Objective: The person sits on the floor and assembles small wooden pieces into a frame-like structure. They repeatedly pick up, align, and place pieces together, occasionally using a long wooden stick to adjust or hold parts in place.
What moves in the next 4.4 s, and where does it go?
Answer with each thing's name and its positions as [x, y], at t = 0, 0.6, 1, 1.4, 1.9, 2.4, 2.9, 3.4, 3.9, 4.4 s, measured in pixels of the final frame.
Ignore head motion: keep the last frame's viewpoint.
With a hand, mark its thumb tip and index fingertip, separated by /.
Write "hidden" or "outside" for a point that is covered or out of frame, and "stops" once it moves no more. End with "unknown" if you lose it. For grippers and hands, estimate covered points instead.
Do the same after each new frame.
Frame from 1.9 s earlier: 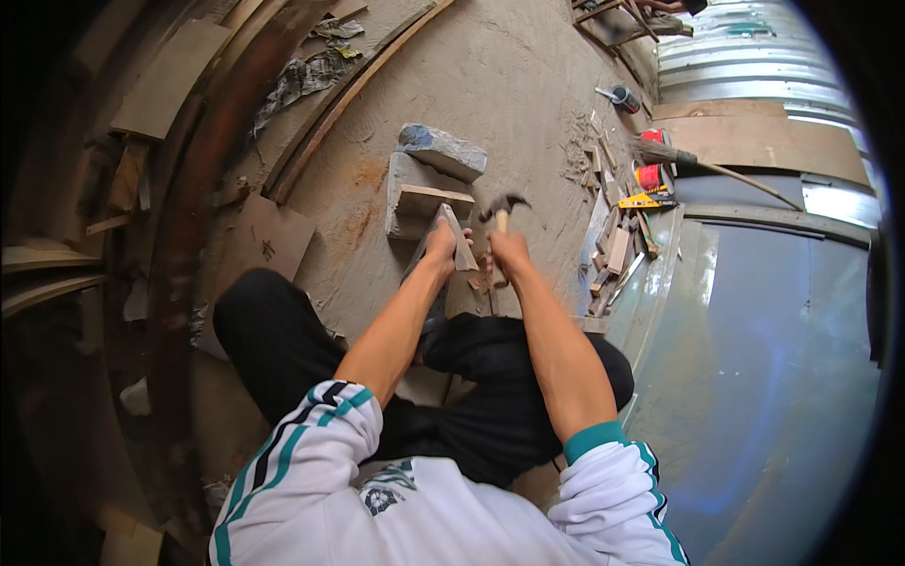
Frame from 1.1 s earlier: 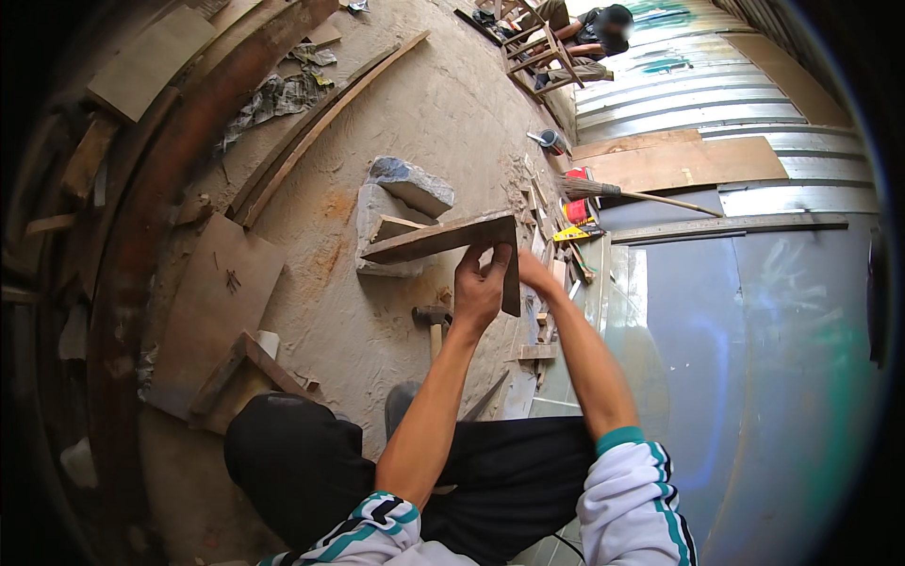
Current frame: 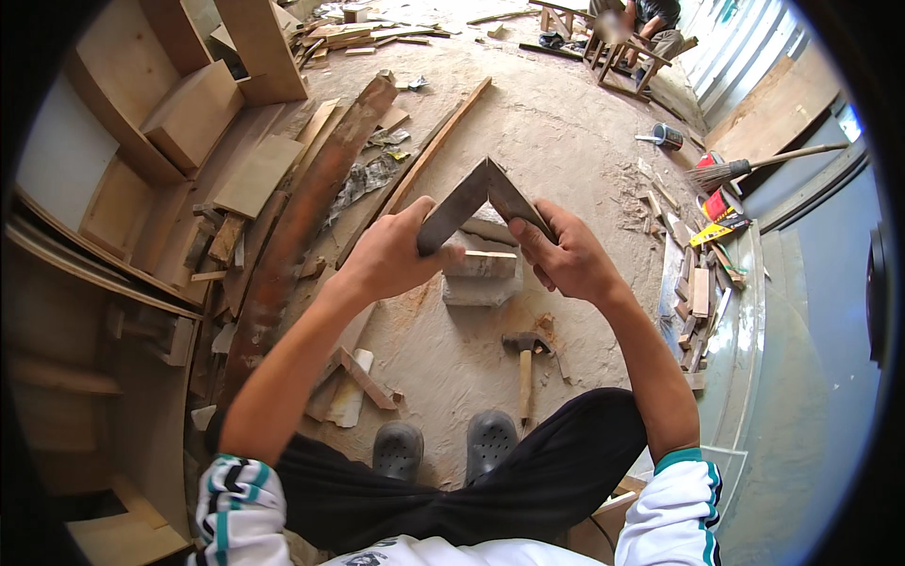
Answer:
L-shaped wooden corner piece: [488, 177] [419, 196] [390, 201] [375, 252] [387, 280] [392, 308] [378, 243] [436, 311] stops
left hand: [461, 257]/[433, 227] [389, 291]/[386, 277] [353, 244]/[365, 280] [334, 262]/[358, 281] [344, 282]/[357, 303] [351, 308]/[360, 331] [363, 296]/[361, 293] [406, 328]/[404, 317] [383, 331]/[388, 327] [383, 333]/[385, 328]
right hand: [508, 231]/[517, 238] [461, 284]/[467, 269] [434, 273]/[434, 249] [431, 260]/[431, 276] [438, 259]/[433, 278] [430, 279]/[436, 305] [434, 289]/[433, 272] [468, 330]/[465, 315] [483, 338]/[480, 326] [483, 337]/[480, 326]

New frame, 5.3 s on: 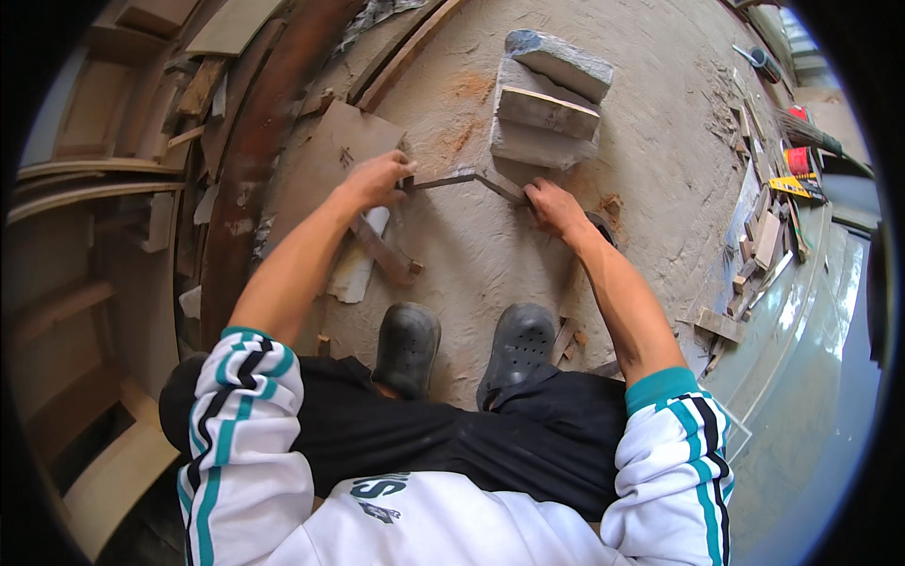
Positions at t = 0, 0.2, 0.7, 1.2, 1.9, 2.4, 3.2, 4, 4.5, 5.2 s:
L-shaped wooden corner piece: [475, 174] [476, 166] [479, 156] [477, 169] [484, 169] [478, 176] [479, 187] [475, 174] [473, 161] [458, 125]
L-shaped wooden corner piece: [371, 238] [371, 238] [336, 206] [381, 101] [478, 155] [475, 151] [480, 155] [473, 154] [476, 151] [468, 114]
left hand: [405, 180]/[409, 169] [350, 173]/[345, 157] [324, 225]/[314, 200] [387, 120]/[367, 96] [459, 167]/[468, 138] [445, 156]/[445, 131] [449, 166]/[440, 132] [440, 165]/[431, 130] [408, 160]/[395, 147] [402, 203]/[347, 195]
right hand: [533, 206]/[531, 196] [531, 205]/[529, 192] [533, 205]/[523, 181] [537, 214]/[526, 191] [535, 218]/[533, 199] [537, 218]/[529, 191] [510, 208]/[523, 154] [509, 202]/[515, 151] [500, 166]/[504, 147] [475, 158]/[484, 129]

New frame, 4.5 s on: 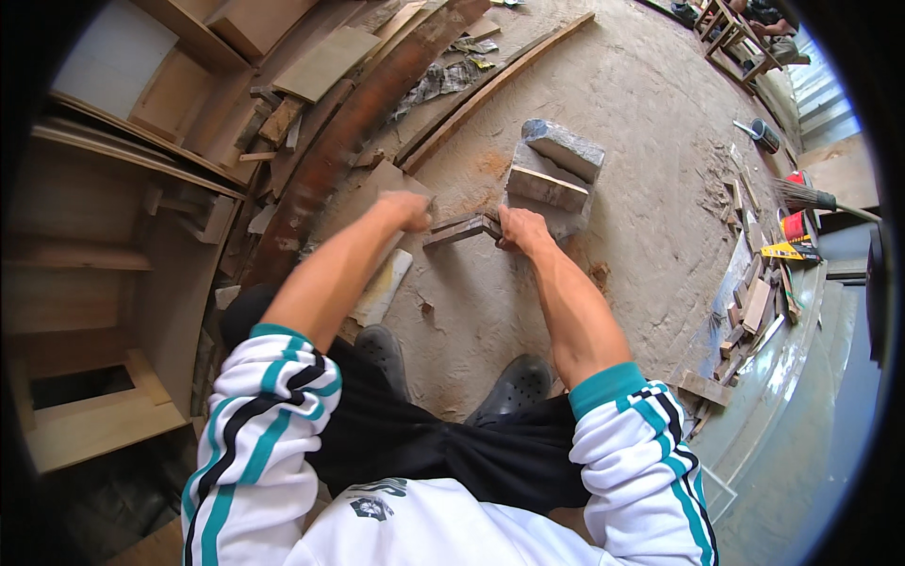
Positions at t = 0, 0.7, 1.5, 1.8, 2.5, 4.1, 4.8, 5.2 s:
L-shaped wooden corner piece: [479, 228] [469, 195] [433, 196] [432, 198] [496, 161] [465, 253] [465, 242] [483, 240]
L-shaped wooden corner piece: [482, 219] [477, 186] [442, 187] [440, 189] [504, 148] [472, 245] [473, 233] [461, 227]
left hand: [426, 218]/[418, 208] [415, 240]/[377, 232] [374, 342]/[347, 332] [423, 234]/[392, 215] [500, 148]/[493, 181] [452, 230]/[464, 257] [453, 221]/[460, 251] [450, 221]/[446, 236]
right hand: [501, 234]/[506, 218] [478, 223]/[489, 201] [443, 216]/[466, 205] [444, 216]/[467, 212] [533, 221]/[567, 195] [498, 298]/[507, 278] [507, 279]/[510, 258] [517, 284]/[524, 263]

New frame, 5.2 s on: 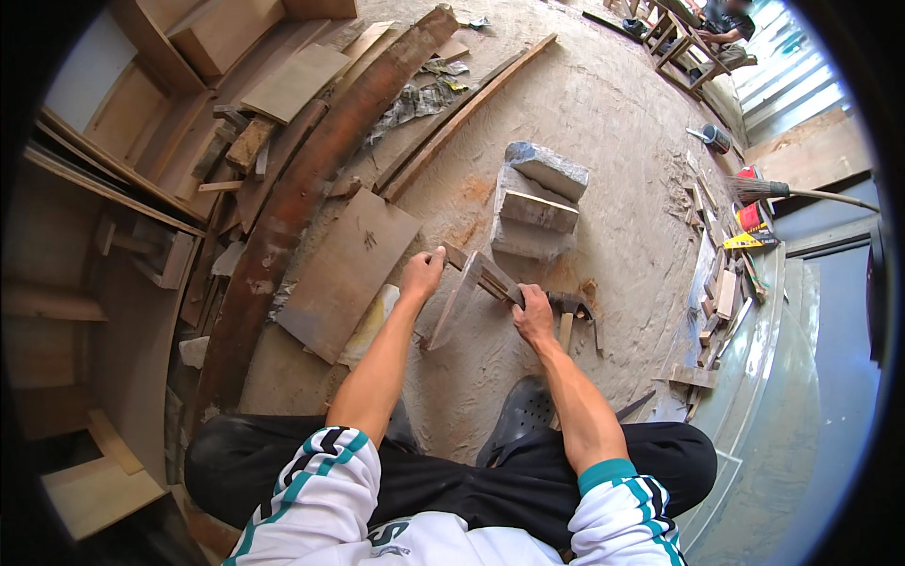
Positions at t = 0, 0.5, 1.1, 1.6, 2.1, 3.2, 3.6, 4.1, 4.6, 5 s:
L-shaped wooden corner piece: [475, 266] [460, 302] [462, 298] [461, 298] [464, 299] [464, 297] [463, 295] [463, 295] [461, 295] [464, 304]
L-shaped wooden corner piece: [451, 253] [442, 240] [443, 242] [442, 244] [449, 258] [433, 233] [427, 238] stops
long light-brown wooden stick: [460, 112] [460, 112] [460, 112] [460, 112] [460, 112] [460, 112] [460, 112] [490, 103] [510, 110] [524, 118]
left hand: [442, 248]/[436, 264] [422, 232]/[419, 228] [435, 260]/[423, 244] [431, 270]/[421, 242] [438, 265]/[440, 252] [440, 242]/[423, 250] [422, 209]/[405, 196] [403, 199]/[392, 183] [451, 204]/[434, 209] [482, 229]/[459, 231]
right hand: [513, 307]/[518, 285] [505, 329]/[508, 310] [495, 325]/[505, 305] [497, 325]/[505, 306] [490, 314]/[506, 302] [491, 322]/[496, 304] [488, 325]/[493, 308] [483, 329]/[488, 308] [480, 325]/[490, 305] [504, 294]/[519, 282]

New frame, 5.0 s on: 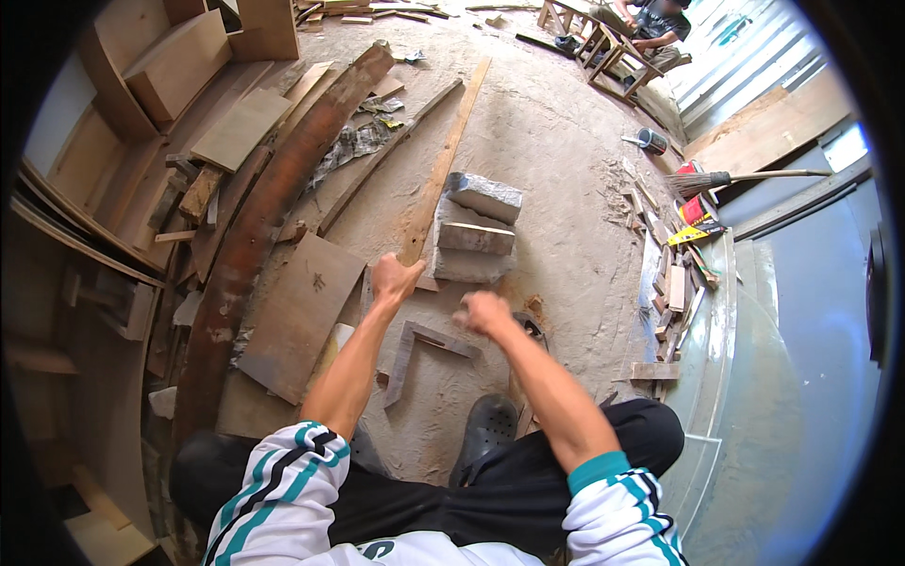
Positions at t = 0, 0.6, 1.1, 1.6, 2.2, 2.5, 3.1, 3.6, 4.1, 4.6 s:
long light-brown wooden stick: [448, 153] [584, 162] [607, 180] [616, 175] [648, 164] [646, 151] [623, 131] [610, 137] [594, 145] [551, 154]
left hand: [424, 261]/[403, 266] [512, 255]/[504, 280] [532, 228]/[535, 243] [559, 235]/[564, 252] [583, 266]/[583, 250] [576, 257]/[567, 257] [550, 240]/[547, 251] [571, 244]/[562, 252] [568, 254]/[554, 253] [525, 258]/[516, 251]
right hand: [453, 320]/[466, 308] [576, 180]/[559, 192] [584, 188]/[572, 190] [595, 180]/[586, 190] [611, 185]/[597, 200] [604, 188]/[599, 199] [585, 183]/[583, 193] [586, 178]/[577, 186] [581, 183]/[567, 190] [556, 193]/[548, 196]

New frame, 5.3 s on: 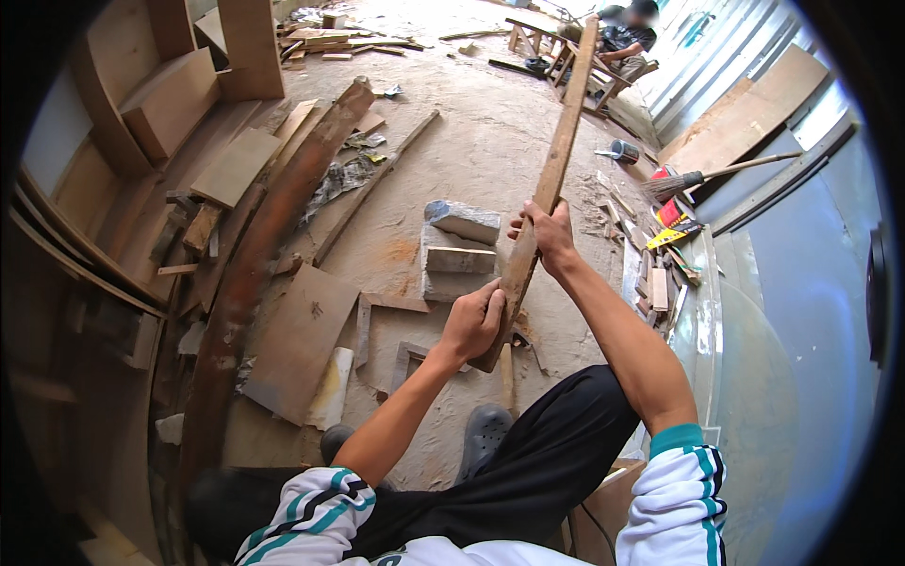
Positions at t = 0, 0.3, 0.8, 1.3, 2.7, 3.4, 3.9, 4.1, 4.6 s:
long light-brown wooden stick: [552, 181] [527, 162] [453, 172] [444, 168] [561, 136] [577, 155] [595, 121] [609, 122] [662, 169]
left hand: [501, 289]/[504, 277] [481, 259]/[478, 251] [407, 280]/[403, 276] [404, 278]/[396, 276] [515, 277]/[506, 261] [429, 190]/[409, 198] [500, 214]/[466, 187] [493, 228]/[470, 197] [528, 301]/[524, 265]
right hand: [527, 198]/[540, 204] [502, 176]/[514, 181] [430, 186]/[441, 192] [424, 183]/[434, 183] [526, 147]/[528, 154] [561, 149]/[568, 161] [550, 125]/[564, 130] [567, 125]/[579, 131] [645, 155]/[639, 172]

